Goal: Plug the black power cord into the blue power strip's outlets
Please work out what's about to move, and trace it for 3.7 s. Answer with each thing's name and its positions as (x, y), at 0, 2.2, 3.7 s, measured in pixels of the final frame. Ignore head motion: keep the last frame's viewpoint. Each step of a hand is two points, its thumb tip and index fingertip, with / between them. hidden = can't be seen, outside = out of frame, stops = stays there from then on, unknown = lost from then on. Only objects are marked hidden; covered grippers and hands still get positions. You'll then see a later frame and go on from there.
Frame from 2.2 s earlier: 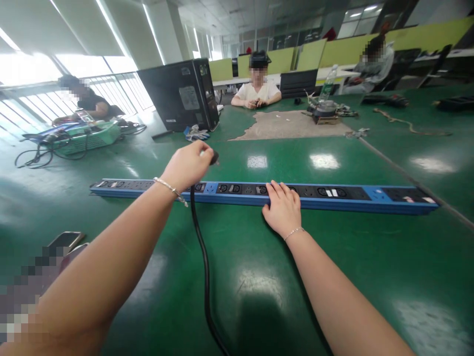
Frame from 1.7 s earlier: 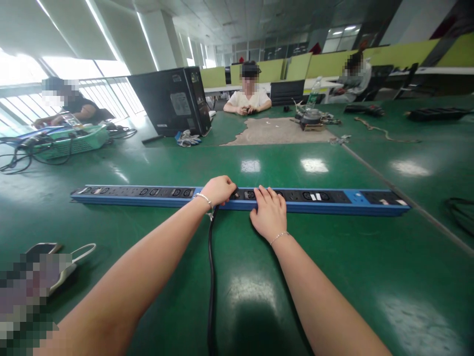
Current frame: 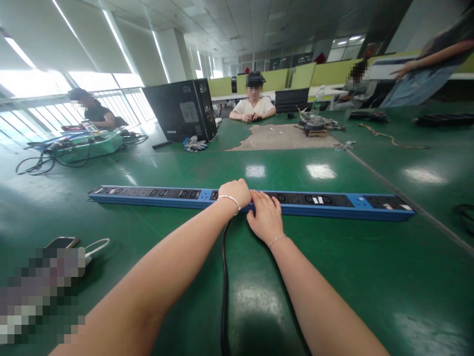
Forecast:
black power cord: (225, 277) (233, 276) (238, 252)
left hand: (248, 191)/(242, 189) (206, 228)/(213, 218) (237, 203)/(234, 191)
right hand: (253, 210)/(250, 192) (236, 200)/(241, 190) (239, 197)/(244, 188)

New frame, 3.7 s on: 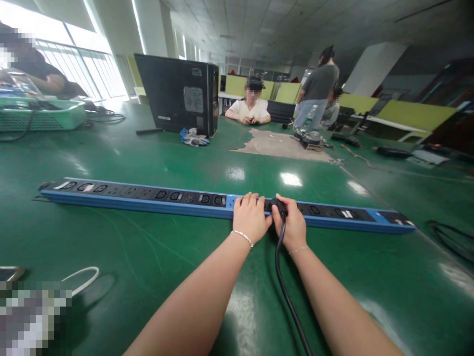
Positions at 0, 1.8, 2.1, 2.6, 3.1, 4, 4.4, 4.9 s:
black power cord: (279, 272) (332, 272) (348, 282) (349, 287) (342, 289) (337, 278) (339, 278) (397, 284)
left hand: (272, 213)/(265, 199) (275, 215)/(266, 200) (275, 214)/(266, 200) (275, 214)/(266, 199) (275, 222)/(273, 202) (289, 223)/(288, 204) stops
right hand: (274, 207)/(277, 197) (321, 183)/(300, 179) (341, 202)/(331, 199) (334, 205)/(326, 204) (328, 212)/(326, 203) (330, 210)/(327, 203) (330, 210)/(325, 204) (390, 209)/(382, 205)

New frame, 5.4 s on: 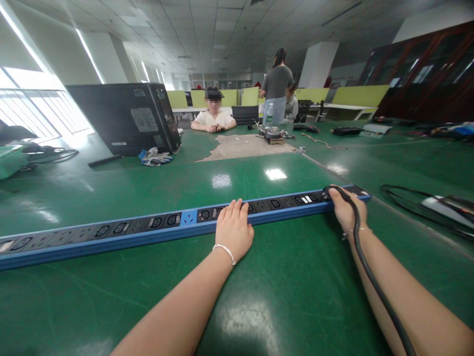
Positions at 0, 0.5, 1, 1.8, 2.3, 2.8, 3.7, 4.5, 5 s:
black power cord: (362, 259) (363, 261) (358, 263) (391, 261) (376, 262) (372, 265) (372, 263) (370, 263) (368, 263)
right hand: (332, 189)/(330, 189) (331, 190)/(329, 189) (326, 194)/(324, 190) (365, 187)/(361, 183) (342, 190)/(340, 187) stops

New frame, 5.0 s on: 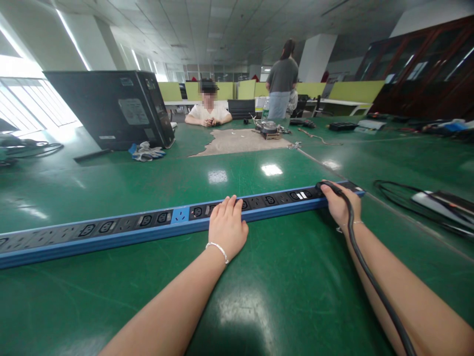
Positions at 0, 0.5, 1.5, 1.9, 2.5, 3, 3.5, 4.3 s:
black power cord: (359, 257) (355, 261) (356, 257) (325, 259) (324, 259) (316, 261) (311, 261) (328, 253)
right hand: (324, 187)/(324, 183) (322, 191)/(322, 185) (334, 186)/(331, 186) (289, 190)/(288, 187) (289, 192)/(288, 185) (287, 196)/(288, 188) (287, 200)/(287, 192) (293, 192)/(294, 183)

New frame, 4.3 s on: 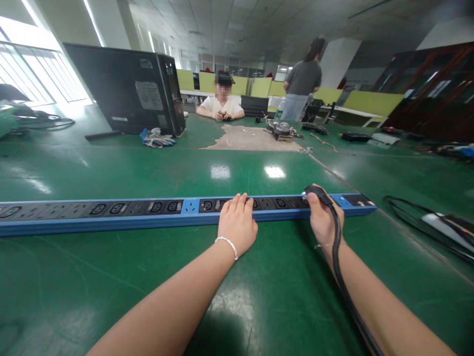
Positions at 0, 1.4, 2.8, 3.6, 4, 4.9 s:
black power cord: (335, 262) (252, 267) (246, 268) (245, 265) (244, 261) (244, 261)
left hand: (252, 219)/(252, 200) (233, 196)/(239, 188) (238, 197)/(245, 196) (235, 197)/(243, 195) (238, 210)/(250, 196) (238, 206)/(250, 196)
right hand: (306, 197)/(307, 188) (239, 204)/(241, 194) (237, 218)/(242, 196) (235, 218)/(241, 196) (239, 217)/(241, 198) (241, 214)/(240, 198)

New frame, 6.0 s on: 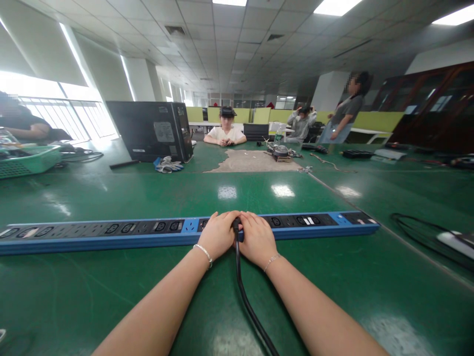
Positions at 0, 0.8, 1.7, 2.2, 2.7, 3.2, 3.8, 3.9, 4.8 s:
black power cord: (239, 281) (240, 284) (208, 285) (140, 323) (168, 313) (172, 310) (176, 316) (175, 319) (179, 324)
left hand: (234, 225)/(242, 217) (232, 225)/(241, 214) (214, 215)/(212, 203) (156, 228)/(154, 221) (184, 223)/(184, 213) (190, 222)/(189, 212) (193, 227)/(191, 218) (194, 227)/(191, 218) (192, 217)/(192, 217)
right hand: (237, 233)/(237, 217) (236, 233)/(237, 216) (228, 238)/(235, 215) stops

